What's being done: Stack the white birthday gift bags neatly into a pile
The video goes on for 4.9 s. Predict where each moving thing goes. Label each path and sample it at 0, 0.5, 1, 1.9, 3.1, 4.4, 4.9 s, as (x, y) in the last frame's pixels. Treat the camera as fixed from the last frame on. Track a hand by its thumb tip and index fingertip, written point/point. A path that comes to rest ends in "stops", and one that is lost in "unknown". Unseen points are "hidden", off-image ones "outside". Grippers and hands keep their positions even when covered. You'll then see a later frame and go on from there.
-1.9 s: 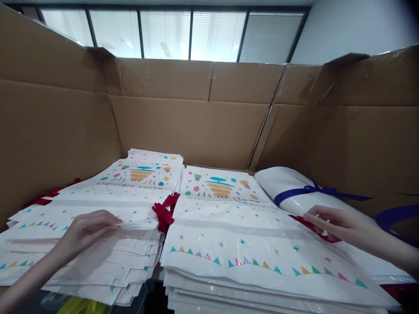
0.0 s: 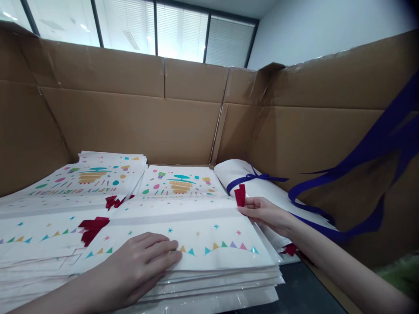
white birthday gift bag: (178, 210) (184, 207) (183, 210) (185, 206) (185, 216) (157, 209) (157, 209)
white birthday gift bag: (65, 201) (65, 201) (65, 201) (65, 201) (65, 201) (37, 205) (38, 203)
left hand: (163, 268)/(185, 256) (140, 282)/(166, 241) (141, 270)/(153, 269) (145, 242)/(151, 245) unknown
right hand: (234, 208)/(235, 211) (244, 206)/(244, 201) (245, 207)/(246, 198) (191, 240)/(194, 252) (185, 254)/(183, 264) (162, 243)/(157, 231) (99, 211)/(97, 220)

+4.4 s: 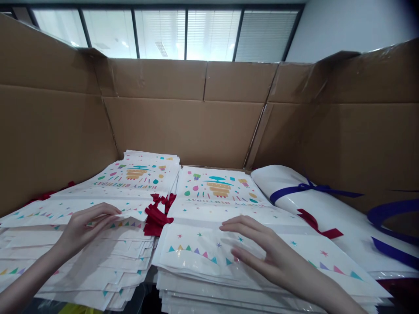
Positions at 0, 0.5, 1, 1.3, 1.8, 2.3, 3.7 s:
white birthday gift bag: (108, 194) (108, 192) (104, 190) (112, 184) (189, 201) (244, 218) (247, 217)
left hand: (114, 217)/(117, 219) (118, 211)/(112, 217) (113, 212)/(118, 200) (100, 208)/(110, 199) (174, 242)/(191, 237) (222, 278)/(238, 268) (233, 274)/(233, 248)
right hand: (232, 249)/(220, 234) (160, 206)/(159, 214) unknown

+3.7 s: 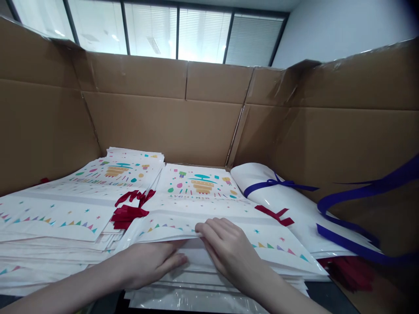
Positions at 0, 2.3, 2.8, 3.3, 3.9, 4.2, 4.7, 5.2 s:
white birthday gift bag: (206, 208) (203, 218) (204, 219) (198, 219) (166, 211) (166, 211) (166, 211) hidden
white birthday gift bag: (88, 192) (88, 192) (88, 192) (88, 192) (79, 192) (77, 192) (97, 192) (191, 206)
right hand: (205, 234)/(198, 240) (196, 261)/(183, 262) (196, 262)/(183, 262) (193, 262)/(188, 267) (159, 254)/(155, 258) (126, 202)/(124, 212) (145, 184)/(146, 180) (258, 214)/(259, 203)

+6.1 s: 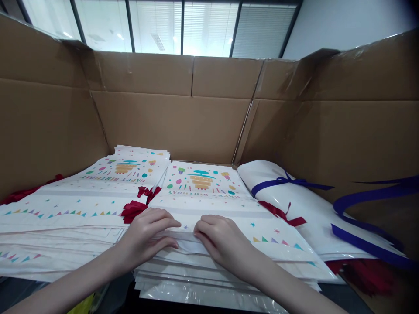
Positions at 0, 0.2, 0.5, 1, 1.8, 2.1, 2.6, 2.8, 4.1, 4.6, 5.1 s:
white birthday gift bag: (101, 188) (101, 188) (101, 188) (101, 188) (101, 188) (101, 188) (101, 188) (101, 188) (80, 180) (118, 183) (203, 203)
left hand: (178, 240)/(178, 232) (173, 249)/(187, 245) (184, 248)/(188, 245) (184, 238)/(191, 227) (183, 244)/(197, 229) (186, 243)/(194, 231) unknown
right hand: (198, 233)/(199, 242) (198, 229)/(200, 240) (195, 232)/(196, 241) (195, 259)/(195, 261) (201, 253)/(197, 263) (200, 251)/(195, 258) (199, 253)/(194, 262) (200, 252)/(194, 260) (132, 185)/(132, 196) (180, 180)/(181, 184) (270, 215)/(274, 220)

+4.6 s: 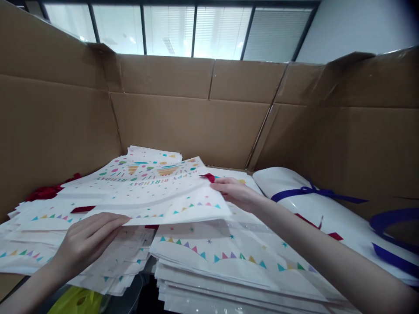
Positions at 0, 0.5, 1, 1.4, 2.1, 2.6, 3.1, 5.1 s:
white birthday gift bag: (154, 188) (242, 215) (249, 217) (251, 218) (248, 216) (257, 218) (248, 215) (254, 218)
left hand: (117, 226)/(128, 222) (218, 274)/(221, 255) (234, 273)/(234, 261) (229, 250)/(228, 256) (231, 254)/(228, 245) (230, 250)/(243, 249) (202, 247)/(219, 243) unknown
right hand: (207, 186)/(207, 190) (310, 231)/(312, 236) (318, 233)/(320, 239) (300, 219)/(300, 223) (247, 241)/(254, 253) (244, 241)/(245, 247) (250, 257)/(239, 257) (240, 265)/(231, 263)

